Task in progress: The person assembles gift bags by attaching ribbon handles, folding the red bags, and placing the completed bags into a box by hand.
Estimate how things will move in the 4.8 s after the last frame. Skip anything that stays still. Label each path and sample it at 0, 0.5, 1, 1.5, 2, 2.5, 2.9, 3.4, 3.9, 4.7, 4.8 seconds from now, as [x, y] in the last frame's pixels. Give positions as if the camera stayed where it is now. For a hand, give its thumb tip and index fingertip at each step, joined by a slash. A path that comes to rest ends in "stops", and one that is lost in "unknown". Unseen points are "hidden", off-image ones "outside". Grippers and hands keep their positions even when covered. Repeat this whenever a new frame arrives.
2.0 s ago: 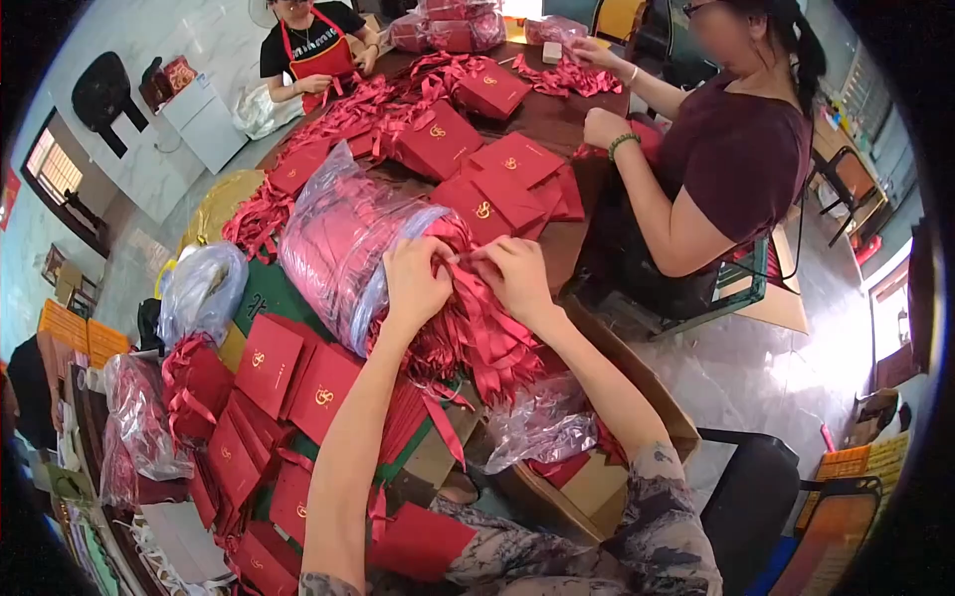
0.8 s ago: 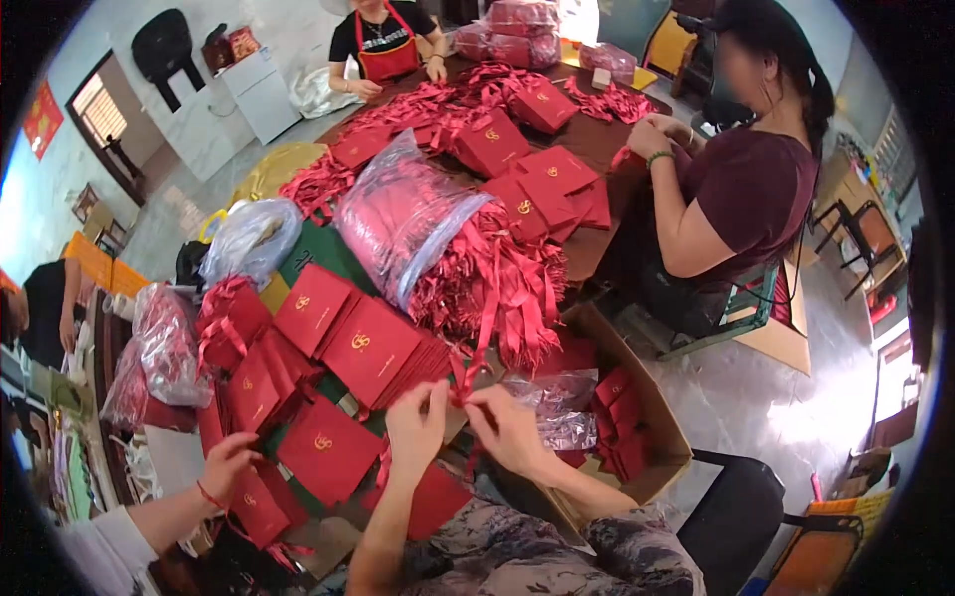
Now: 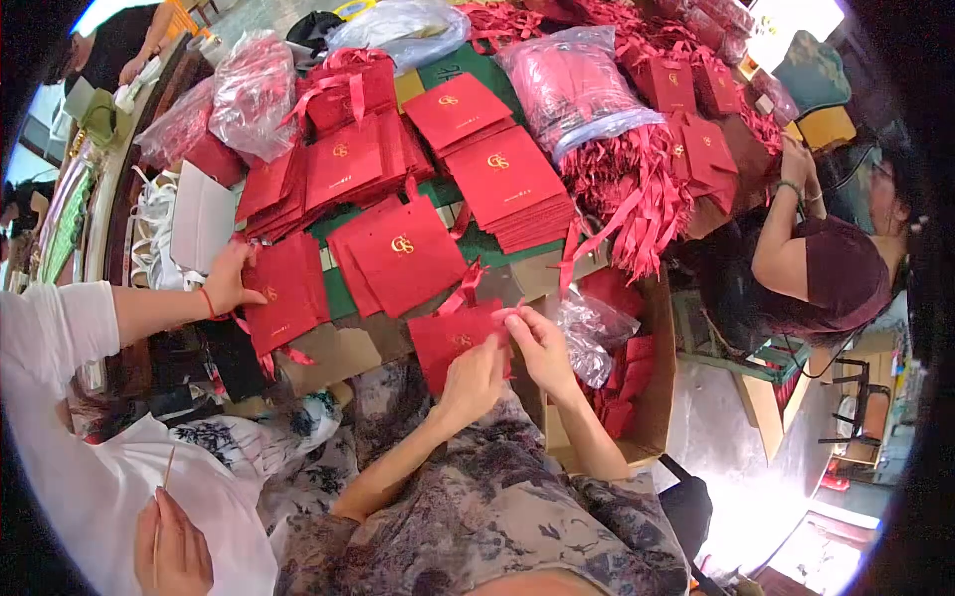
red paper gift bag with gold logo: [455, 344] [468, 344] [471, 356] [483, 359] [481, 363] [466, 354] [450, 351] [452, 352] [477, 339] stops
red satin ribbon handle: [501, 328] [491, 333] [487, 307] [480, 322] [495, 348] [482, 340] [477, 330] [477, 337] [453, 327] stops
left hand: [501, 352]/[496, 344] [469, 327]/[463, 308] [470, 329]/[473, 320] [486, 333]/[478, 322] [493, 348]/[490, 344] [471, 336]/[465, 329] [456, 320]/[448, 310] [422, 345]/[413, 324] [434, 326]/[431, 323] [446, 330]/[447, 324] [445, 334]/[448, 326]
right hand: [513, 317]/[505, 314] [501, 333]/[504, 330] [481, 324]/[488, 334] [489, 316]/[492, 309] [502, 340]/[495, 337] [490, 292]/[490, 295] [537, 294]/[534, 306] [497, 323]/[492, 330] [455, 342]/[456, 334] stops

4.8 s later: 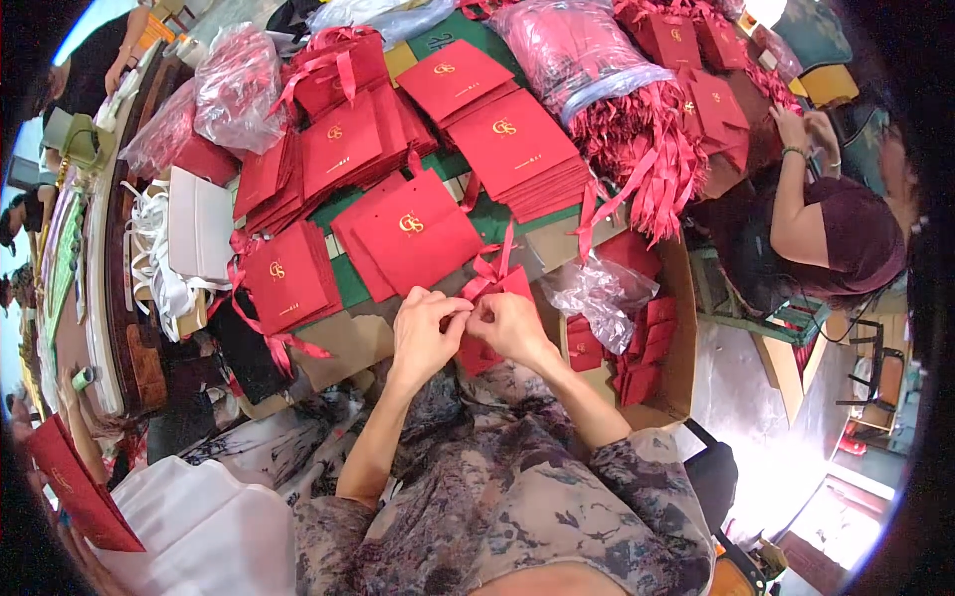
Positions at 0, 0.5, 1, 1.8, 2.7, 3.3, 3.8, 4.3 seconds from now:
red paper gift bag with gold logo: [492, 317] [505, 304] [506, 301] [495, 319] [490, 318] [482, 296] [479, 284] outside
red satin ribbon handle: [475, 302] [471, 301] [478, 303] [489, 319] [490, 296] [496, 287] [482, 232] outside
left hand: [463, 313]/[466, 305] [464, 305]/[460, 296] [465, 313]/[473, 303] [472, 314]/[479, 304] [472, 276]/[467, 278] [467, 303]/[446, 273] [457, 285]/[461, 268] outside
right hand: [469, 319]/[479, 317] [472, 311]/[479, 305] [474, 309]/[478, 309] [480, 293]/[482, 289] [484, 268]/[487, 268] [506, 217]/[504, 221] [553, 180]/[548, 166] [585, 258]/[582, 247]

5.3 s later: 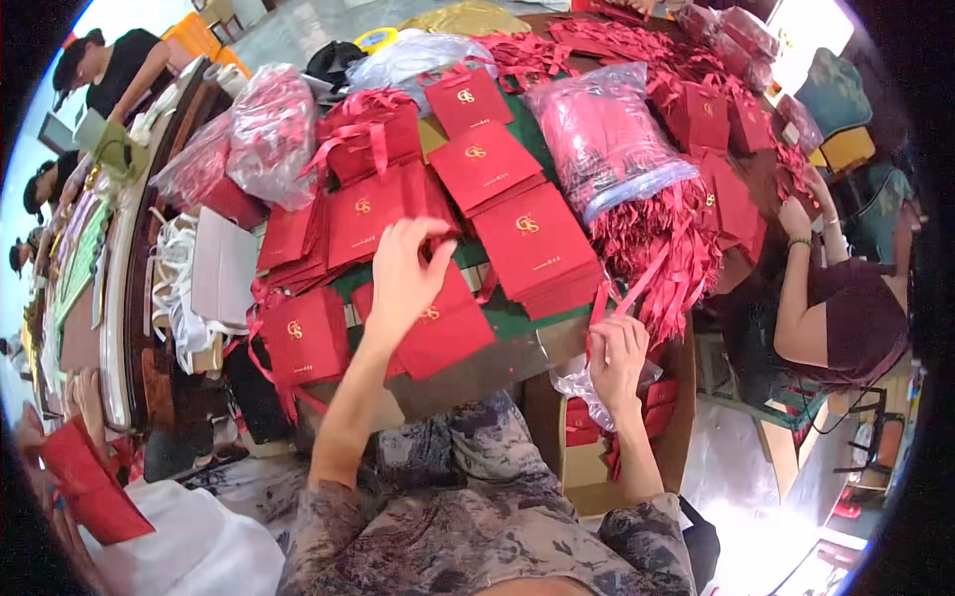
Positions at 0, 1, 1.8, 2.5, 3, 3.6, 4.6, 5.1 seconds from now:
red paper gift bag with gold logo: [439, 323] [470, 379] [473, 398] [472, 407] [476, 403] stops
red satin ribbon handle: hidden [666, 289] [500, 365] [482, 373] [499, 433] [504, 433] [497, 315] [251, 326]
left hand: [445, 244]/[439, 228] [462, 349]/[450, 328] [475, 357]/[471, 340] [481, 379]/[471, 352] [470, 379]/[469, 360] [476, 375]/[474, 363] [466, 369]/[471, 361] [224, 330]/[222, 330]
right hand: [596, 335]/[596, 330] [678, 276]/[684, 270] [498, 361]/[507, 359] [476, 381]/[481, 363] [493, 384]/[498, 374] [501, 381]/[503, 370] [549, 281]/[546, 263] [292, 352]/[279, 331]

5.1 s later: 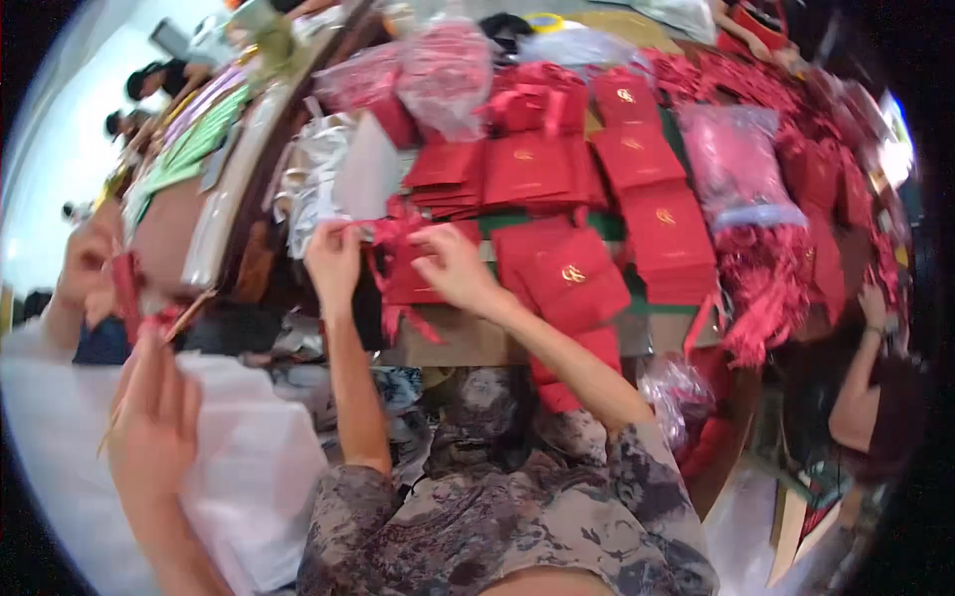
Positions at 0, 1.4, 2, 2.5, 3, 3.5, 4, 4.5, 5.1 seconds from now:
red satin ribbon handle: hidden hidden hidden [679, 405] [574, 376] [571, 380] [578, 379] [572, 375] [587, 368]
left hand: [348, 226]/[344, 226] [517, 353]/[529, 342] [532, 365]/[542, 353] [566, 367]/[564, 348] [566, 354]/[558, 344] [574, 367]/[563, 348] [577, 374]/[569, 348] [570, 372]/[565, 361] [576, 370]/[578, 358]
right hand: [419, 261]/[413, 238] [668, 399]/[672, 393] [660, 409]/[669, 403] [682, 402]/[679, 404] [578, 386]/[583, 381] [572, 387]/[577, 383] [574, 382]/[583, 376] [582, 377]/[590, 372] [594, 370]/[600, 367]

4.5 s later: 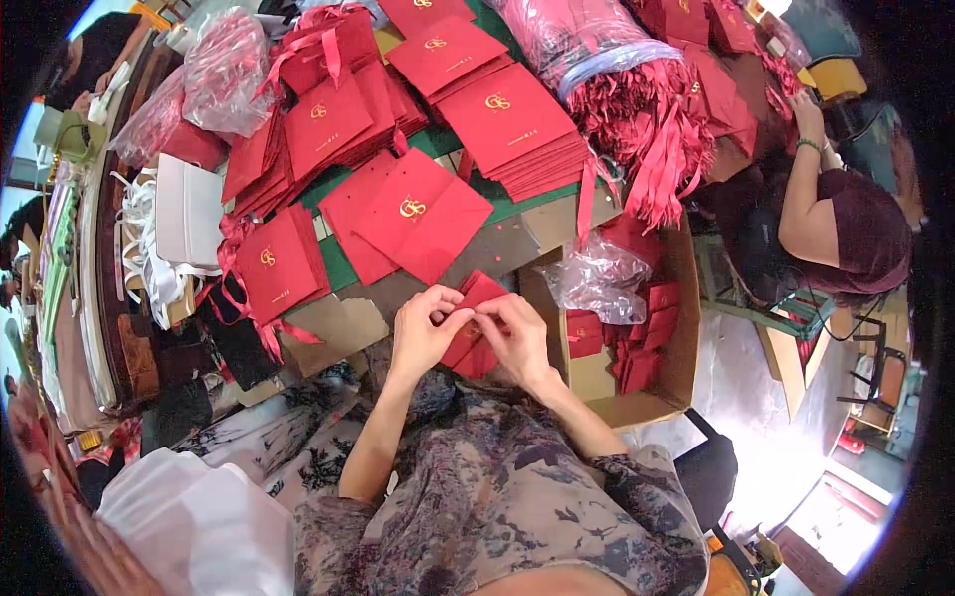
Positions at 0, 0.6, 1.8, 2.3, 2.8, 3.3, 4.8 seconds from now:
red paper gift bag with gold logo: [475, 326] [484, 323] [488, 321] [467, 306] [459, 316] [476, 311] [476, 311]
red satin ribbon handle: [472, 314] [482, 302] [499, 339] [488, 306] [489, 301] [485, 289] [466, 285]
left hand: [469, 313]/[459, 303] [471, 309]/[468, 296] [480, 315]/[481, 314] [459, 285]/[454, 278] [436, 311]/[416, 281] [450, 300]/[441, 281] [455, 293]/[452, 283]
right hand: [483, 313]/[489, 304] [491, 301]/[496, 295] [496, 300]/[490, 295] [526, 211]/[524, 206] [518, 296]/[519, 309] [499, 296]/[495, 285] [481, 262]/[485, 253]

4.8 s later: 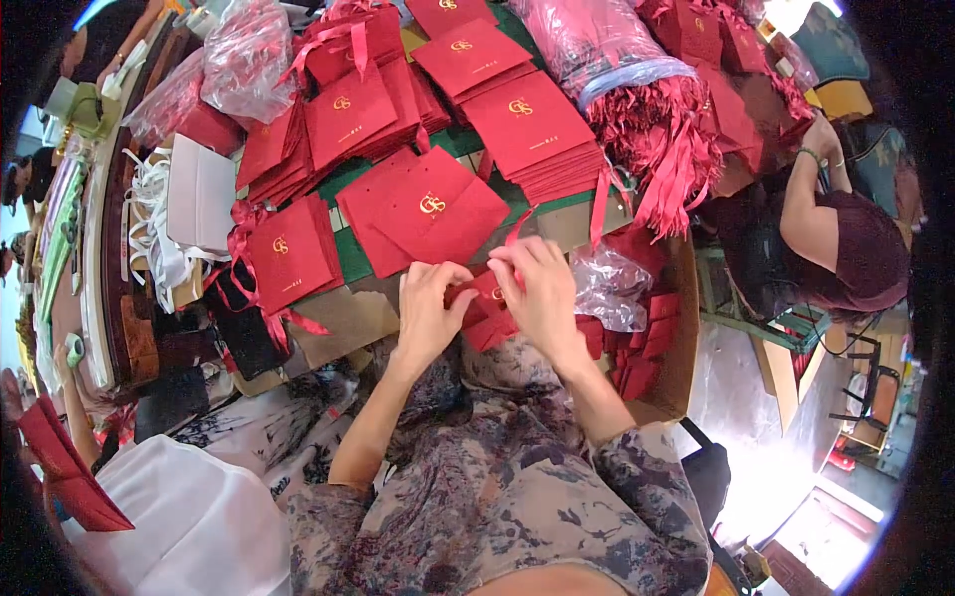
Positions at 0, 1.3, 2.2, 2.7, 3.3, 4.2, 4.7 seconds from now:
red paper gift bag with gold logo: [489, 310] [504, 315] [506, 292] [516, 317] [490, 282] [452, 289] [450, 293]
red satin ribbon handle: [482, 283] [511, 304] [514, 281] [517, 232] [476, 243] [430, 252] [441, 262]
left hand: [469, 291]/[467, 281] [480, 262]/[475, 260] [488, 295]/[461, 264] [478, 304]/[474, 287] [460, 280]/[462, 267] [422, 295]/[394, 271] [423, 296]/[392, 273]
right hand: [499, 262]/[504, 253] [516, 230]/[528, 232] [516, 218]/[506, 219] [550, 191]/[551, 173] [509, 320]/[507, 283] [641, 253]/[643, 247] [660, 239]/[667, 242]

